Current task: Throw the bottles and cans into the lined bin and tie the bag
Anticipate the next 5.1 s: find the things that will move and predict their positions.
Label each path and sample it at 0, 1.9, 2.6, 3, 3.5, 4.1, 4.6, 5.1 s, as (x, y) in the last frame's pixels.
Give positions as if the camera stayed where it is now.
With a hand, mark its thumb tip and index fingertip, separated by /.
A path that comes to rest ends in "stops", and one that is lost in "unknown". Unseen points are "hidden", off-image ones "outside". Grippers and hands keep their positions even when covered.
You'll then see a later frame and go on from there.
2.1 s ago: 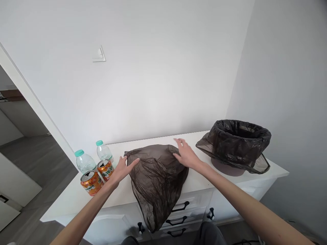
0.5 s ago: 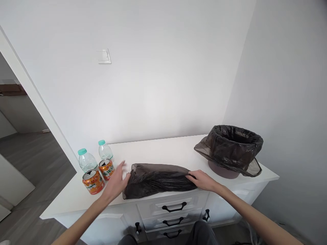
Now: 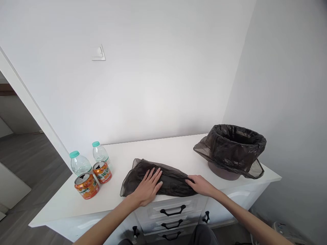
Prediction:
folded spare black trash bag: (159, 180) (134, 189) (134, 185) (138, 189) (135, 183) (136, 180) (141, 178) (173, 156)
left hand: (161, 186)/(163, 171) (138, 208)/(143, 204) (139, 199)/(140, 198) (130, 186)/(130, 185) (144, 195)/(146, 180) (136, 201)/(138, 183) (126, 191)/(130, 180) (128, 189)/(129, 178)
right hand: (186, 179)/(188, 187) (147, 165)/(137, 176) (152, 203)/(149, 186) (154, 181)/(157, 186) (151, 182)/(147, 177) (142, 193)/(136, 179) (138, 189)/(137, 177) (176, 164)/(175, 157)

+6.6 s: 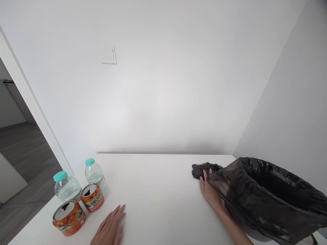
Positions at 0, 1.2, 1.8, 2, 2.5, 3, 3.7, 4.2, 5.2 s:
folded spare black trash bag: (206, 171) (216, 179) stops
mauve plastic bin: (268, 208) (235, 211) (151, 229) (143, 240) (166, 206) stops
translucent black bin liner: (271, 196) (237, 198) (153, 213) (145, 223) (163, 218) stops
clear bottle with teal cap: (95, 175) (95, 175) (95, 175) (95, 175) (95, 175) (92, 172) (155, 185) (154, 190) (148, 195)
left hand: (123, 231)/(128, 210) (122, 234)/(125, 213) (117, 241)/(123, 223) outside/(109, 234) (80, 179)/(86, 166) (84, 170)/(91, 160) (158, 188)/(165, 170) (165, 191)/(164, 185) (130, 171)/(146, 180)
right hand: (202, 178)/(205, 171) (230, 202)/(234, 196) (157, 227)/(160, 229) (150, 244)/(148, 238) (203, 217)/(201, 214) (195, 222)/(193, 222) stops

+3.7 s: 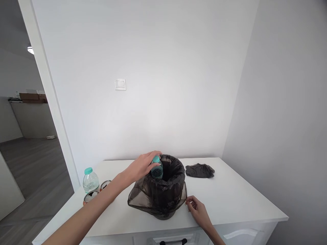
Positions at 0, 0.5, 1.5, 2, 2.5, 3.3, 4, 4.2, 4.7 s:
clear bottle with teal cap: (157, 169) (157, 174) (152, 179) hidden hidden hidden hidden hidden hidden
clear bottle with teal cap: (91, 182) (91, 182) (91, 182) (92, 182) (128, 146) hidden hidden hidden hidden
orange soda can: (91, 199) (91, 199) (91, 199) (91, 199) (91, 199) (91, 199) (94, 209) (91, 212) (160, 165)
left hand: (159, 163)/(163, 156) (163, 169)/(163, 169) (141, 162)/(150, 171) (93, 173)/(93, 168) (122, 145)/(119, 137) (124, 176)/(127, 167) (101, 203)/(99, 187) (95, 207)/(93, 189) (162, 167)/(158, 155)

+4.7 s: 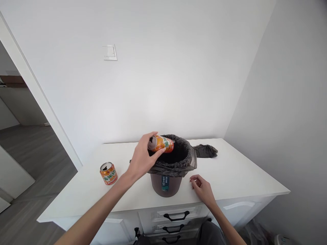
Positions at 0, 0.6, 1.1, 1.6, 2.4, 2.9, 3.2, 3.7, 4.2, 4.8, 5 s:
translucent black bin liner: (169, 156) (169, 156) (169, 156) (169, 156) (167, 140) (168, 158) (169, 161) (166, 153) (165, 145) (165, 144) (167, 142)
orange soda can: (161, 144) (176, 157) (176, 157) (176, 157) hidden hidden hidden hidden hidden hidden hidden
orange soda can: (109, 174) (110, 174) (161, 140) (167, 155) hidden hidden hidden hidden hidden hidden hidden
left hand: (163, 147)/(158, 133) (110, 169)/(109, 160) (162, 144)/(164, 132) (144, 144)/(140, 138) (130, 129)/(122, 118) (112, 166)/(104, 157) (108, 178)/(110, 176) (133, 140)/(142, 142) (141, 127)/(136, 128) (139, 115)/(143, 116) (147, 109)/(150, 109)
right hand: (192, 180)/(190, 181) (192, 180)/(190, 181) (192, 179)/(191, 180) (196, 169)/(191, 171) (209, 119)/(216, 121) (225, 159)/(236, 169) (232, 165)/(233, 178) (198, 138)/(191, 138) (193, 109)/(193, 122) (193, 109)/(189, 119) (189, 95)/(183, 108)

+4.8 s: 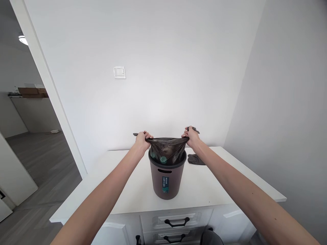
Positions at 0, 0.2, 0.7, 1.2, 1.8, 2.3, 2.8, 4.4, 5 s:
translucent black bin liner: (167, 150) (168, 148) (161, 130) (150, 139) (122, 156) (127, 198) (119, 192) (133, 192) (131, 198)
left hand: (145, 124)/(148, 126) (152, 120)/(154, 120) (126, 90)/(123, 92) (109, 89)/(101, 87) (90, 86)/(77, 86) (117, 143)/(110, 155) (115, 147)/(109, 158) (134, 173)/(121, 148) (131, 170)/(132, 174)
right hand: (190, 119)/(187, 128) (185, 109)/(181, 119) (193, 58)/(183, 78) (178, 37)/(169, 67) (144, 42)/(141, 70) (129, 129)/(127, 144) (129, 137)/(125, 151) unknown

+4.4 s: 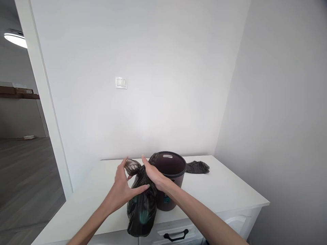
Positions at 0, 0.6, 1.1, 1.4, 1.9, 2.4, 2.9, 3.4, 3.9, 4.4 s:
translucent black bin liner: (142, 202) (141, 209) (128, 212) (129, 208) (135, 215) (141, 216) (147, 225) (186, 229) (227, 173) (221, 176)
left hand: (144, 182)/(129, 157) (140, 179)/(141, 183) (129, 185)/(130, 186) (124, 169)/(130, 179) (125, 170)/(124, 170) (123, 179)/(123, 177) (126, 173)/(127, 175) (126, 182)/(132, 182) (131, 193)/(130, 196) (132, 193)/(131, 196)

